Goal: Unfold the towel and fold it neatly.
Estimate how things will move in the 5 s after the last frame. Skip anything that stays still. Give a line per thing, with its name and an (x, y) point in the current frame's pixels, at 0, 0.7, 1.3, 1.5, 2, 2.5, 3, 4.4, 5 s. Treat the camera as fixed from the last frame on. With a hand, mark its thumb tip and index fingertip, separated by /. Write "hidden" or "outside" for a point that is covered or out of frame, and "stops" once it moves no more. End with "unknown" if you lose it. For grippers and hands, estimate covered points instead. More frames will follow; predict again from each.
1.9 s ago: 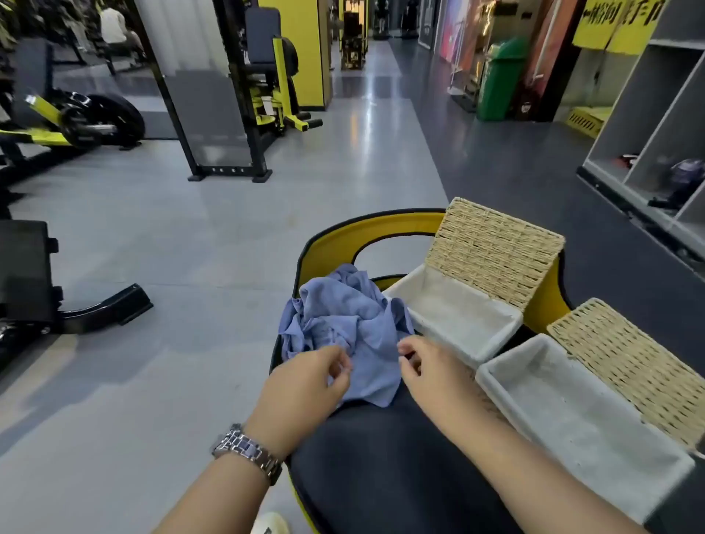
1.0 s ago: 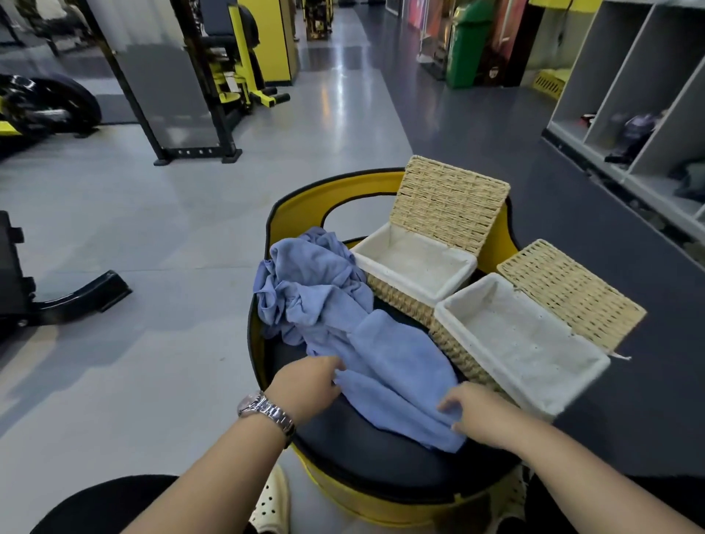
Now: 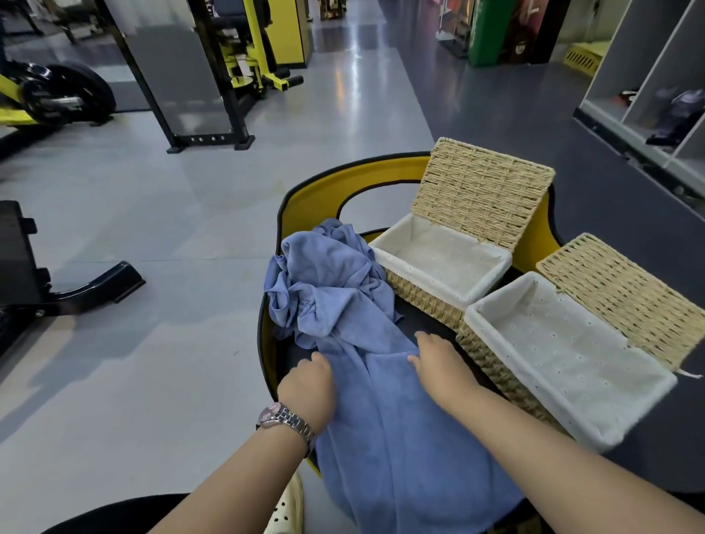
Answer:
blue towel: (391, 418) (402, 430) (528, 394) outside (578, 495) (586, 441) (581, 438) outside (419, 456)
left hand: (323, 375)/(318, 367) (328, 347)/(337, 337) (170, 163)/(242, 139) (251, 116)/(245, 127) (166, 142)/(219, 185) (220, 152)/(241, 51) (187, 155)/(202, 77) (128, 398)/(147, 403) (281, 326)/(281, 332)
right hand: (411, 352)/(417, 341) (460, 354)/(441, 342) outside outside outside outside outside outside (536, 325)/(531, 331)

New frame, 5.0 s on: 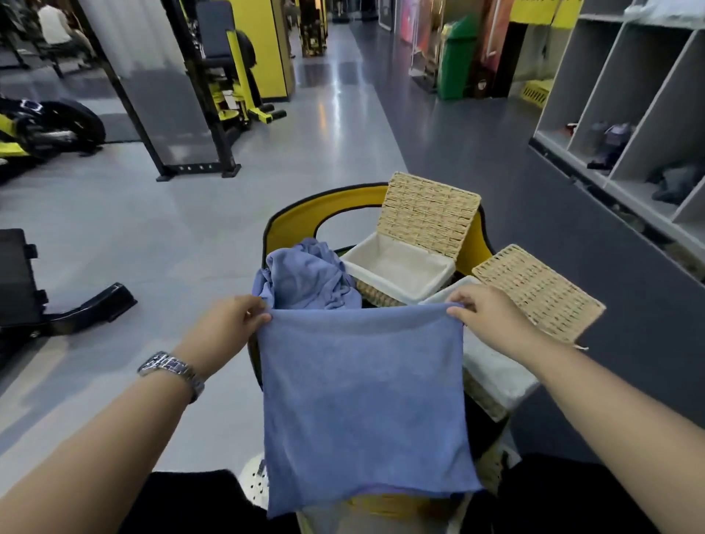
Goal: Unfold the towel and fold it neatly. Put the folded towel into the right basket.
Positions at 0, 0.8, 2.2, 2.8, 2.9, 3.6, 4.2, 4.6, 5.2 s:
blue towel: (366, 402) (352, 383) (390, 381) (371, 405) (371, 406) (369, 406) (381, 403) (378, 414) (420, 374)
left hand: (266, 317)/(266, 322) (267, 424)/(273, 418) (380, 414)/(394, 400) (345, 374)/(346, 361) (345, 373)/(349, 356) (346, 387)/(339, 372) (340, 410)/(358, 396) (358, 424)/(359, 382) (404, 381)/(405, 350)
right hand: (451, 309)/(446, 313) (439, 413)/(429, 415) (421, 374)/(405, 331) (394, 356)/(406, 344) (392, 362)/(398, 348) (393, 387)/(391, 374) (427, 393)/(407, 387) (402, 428)/(394, 374) (448, 373)/(439, 347)

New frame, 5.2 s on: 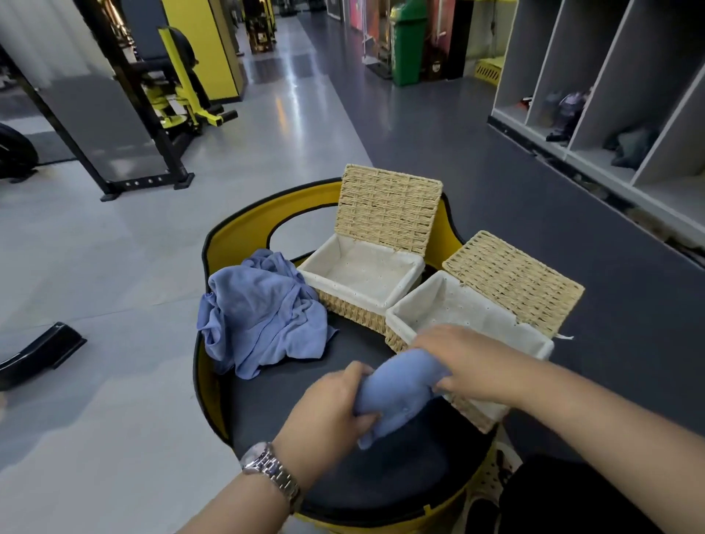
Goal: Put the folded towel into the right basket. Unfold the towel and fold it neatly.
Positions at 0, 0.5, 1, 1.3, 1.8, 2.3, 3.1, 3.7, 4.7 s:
blue towel: (399, 392) (443, 310) (445, 320) (432, 324) (446, 311) stops
blue towel: (268, 317) (268, 317) (268, 317) (268, 317) (268, 317) (252, 309) (353, 413) (353, 422) (318, 263)
left hand: (379, 410)/(377, 371) (420, 312)/(418, 286) (425, 310)/(423, 312) (404, 308)/(407, 304) (261, 375)/(271, 364) (251, 359)/(261, 349) (309, 398)/(280, 390) (272, 375)/(295, 364) outside/(28, 63)
right hand: (429, 390)/(416, 360) (464, 296)/(458, 287) (454, 303)/(444, 299) (424, 280)/(410, 280) (270, 284)/(280, 292) (267, 284)/(271, 282) (368, 360)/(369, 356) (358, 340)/(349, 328) (532, 33)/outside

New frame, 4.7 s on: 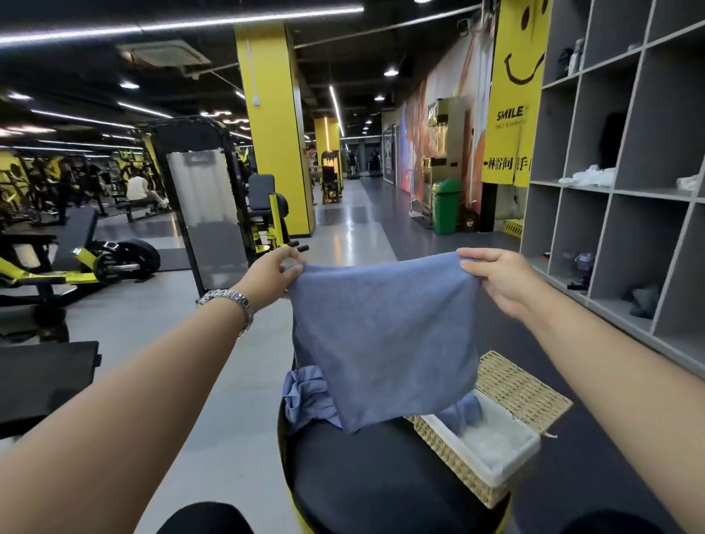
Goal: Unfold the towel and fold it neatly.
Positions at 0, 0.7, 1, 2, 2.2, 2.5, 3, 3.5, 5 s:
blue towel: (386, 336) (390, 351) (387, 343) (377, 372) (383, 389) (393, 448) (373, 506) (367, 463) (374, 482)
left hand: (301, 265)/(305, 266) (313, 288)/(313, 284) (310, 290)/(311, 279) (291, 311)/(294, 313) (291, 333)/(291, 337) (280, 374)/(282, 385) (300, 411)/(298, 418) (301, 413)/(303, 414) (350, 472)/(337, 478)
right hand: (461, 268)/(456, 255) (462, 277)/(459, 266) (459, 283)/(457, 263) (458, 310)/(457, 314) (465, 322)/(465, 327) (479, 367)/(480, 371) (432, 402)/(436, 407) (421, 399)/(415, 402) (376, 473)/(376, 470)

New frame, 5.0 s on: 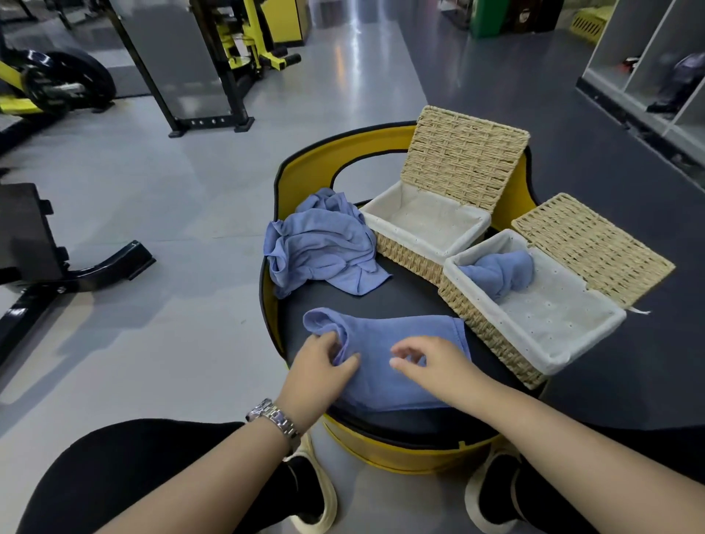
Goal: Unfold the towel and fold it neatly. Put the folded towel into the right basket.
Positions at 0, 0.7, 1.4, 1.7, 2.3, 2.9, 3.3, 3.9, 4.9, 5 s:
blue towel: (386, 358) (419, 362) (404, 379) (407, 360) (414, 368) (408, 396) (506, 312) (515, 311) stops
left hand: (355, 356)/(338, 362) (416, 406)/(429, 396) (380, 352)/(378, 310) (367, 338)/(369, 330) (392, 370)/(397, 362) (390, 414)/(387, 378) (499, 323)/(489, 289) (508, 304)/(504, 282) (497, 307)/(484, 283) (501, 297)/(496, 282)
right hand: (391, 356)/(390, 350) (447, 350)/(433, 340) (435, 377)/(449, 339) (442, 348)/(449, 335) (437, 350)/(444, 340) (440, 404)/(429, 373) (554, 305)/(537, 297) (542, 288)/(534, 289) (553, 291)/(538, 284) (546, 290)/(527, 275)

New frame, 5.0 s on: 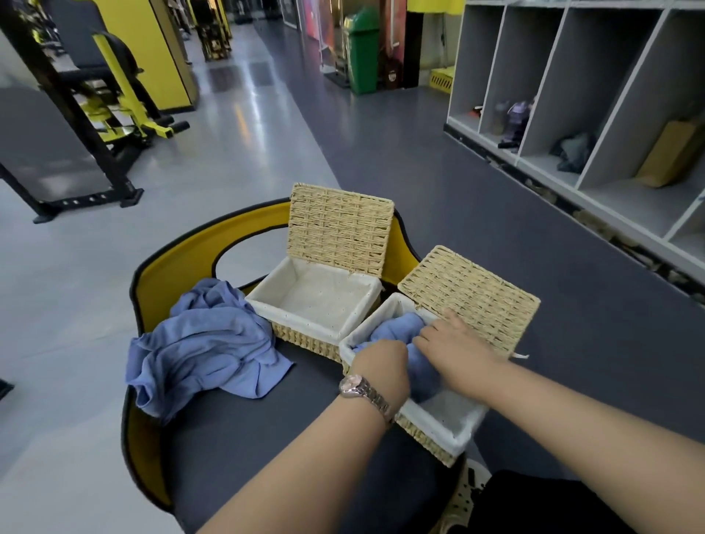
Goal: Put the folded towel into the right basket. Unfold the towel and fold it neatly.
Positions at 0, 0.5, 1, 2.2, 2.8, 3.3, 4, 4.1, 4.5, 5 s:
blue towel: (422, 371) (429, 358) stops
blue towel: (204, 352) (204, 352) (191, 363) (269, 457) (260, 455) (264, 473) (251, 432) (234, 411) (197, 410) (147, 473)
left hand: (398, 374)/(393, 355) (188, 425)/(193, 419) (137, 426)/(150, 408) (225, 439)/(213, 464) (200, 435)/(184, 467) (207, 466)/(215, 426) (56, 368)/(74, 364) (5, 342)/(25, 340) outside outside
right hand: (437, 356)/(419, 342) (262, 404)/(261, 405) (201, 339)/(204, 337) (330, 463)/(345, 455) (291, 375)/(303, 368) (323, 412)/(315, 404) (377, 290)/(367, 289) (383, 281)/(369, 270) (362, 246)/(353, 261) (350, 316)/(325, 334)

